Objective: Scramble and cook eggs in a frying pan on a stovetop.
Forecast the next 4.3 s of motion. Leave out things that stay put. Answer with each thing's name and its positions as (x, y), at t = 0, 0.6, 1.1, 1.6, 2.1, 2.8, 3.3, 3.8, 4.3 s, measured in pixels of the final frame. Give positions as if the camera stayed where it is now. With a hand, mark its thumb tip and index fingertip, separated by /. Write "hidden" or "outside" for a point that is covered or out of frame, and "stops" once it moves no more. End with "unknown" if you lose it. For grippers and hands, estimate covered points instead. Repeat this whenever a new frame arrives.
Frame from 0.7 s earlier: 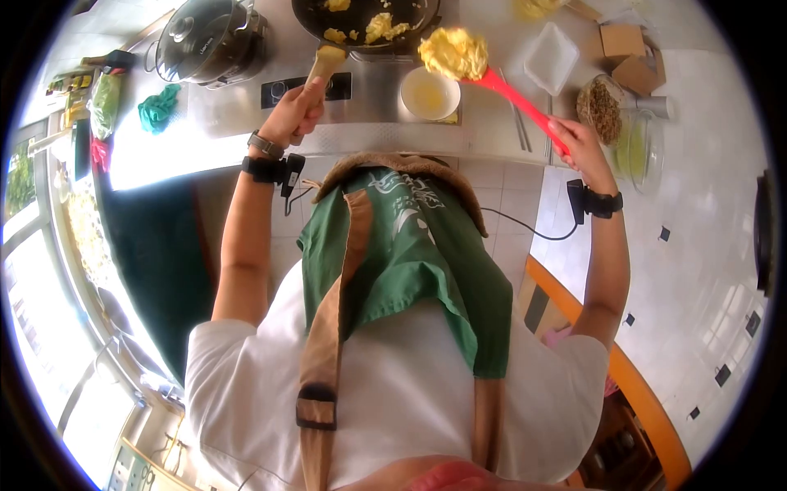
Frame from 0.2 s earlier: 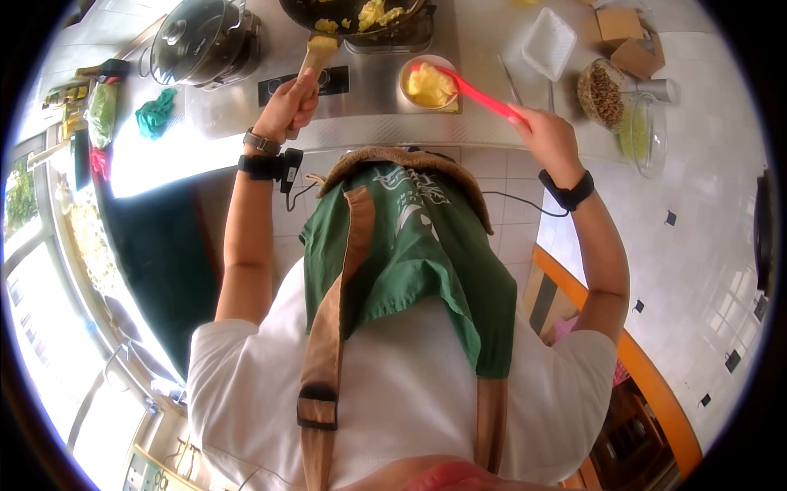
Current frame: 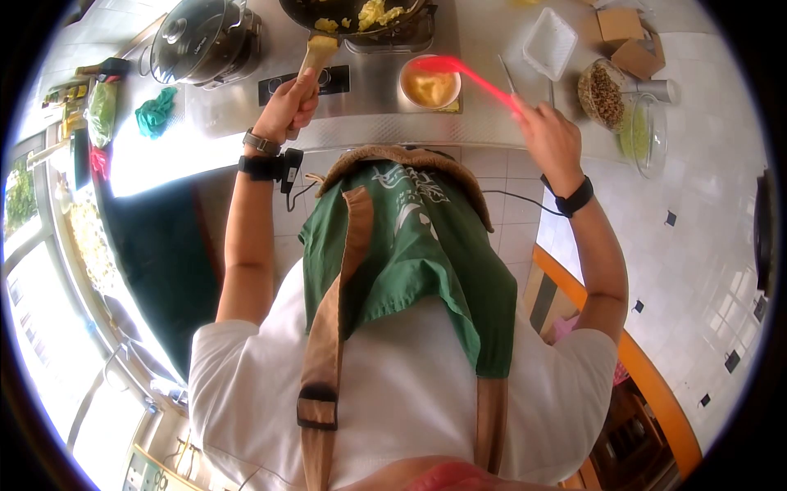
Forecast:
black frying pan with wooden handle: (353, 7) outside outside (407, 5) (407, 11) (414, 15) (413, 17) (405, 11) (412, 3)
red spatula: (475, 79) (466, 4) (453, 40) (485, 29) (473, 60) (474, 45) (478, 68) (488, 27) (411, 21)
left hand: (309, 66)/(316, 88) (318, 72)/(319, 97) (336, 83)/(332, 109) (347, 87)/(338, 108) (348, 90)/(343, 106) (349, 89)/(343, 103) (345, 91)/(338, 101) (342, 90)/(338, 105) (350, 88)/(341, 111)
right hand: (517, 115)/(515, 97) (512, 54)/(509, 29) (518, 76)/(496, 52) (530, 81)/(522, 56) (515, 97)/(505, 73) (524, 93)/(513, 69) (532, 106)/(519, 83) (526, 80)/(521, 54) (456, 76)/(447, 40)

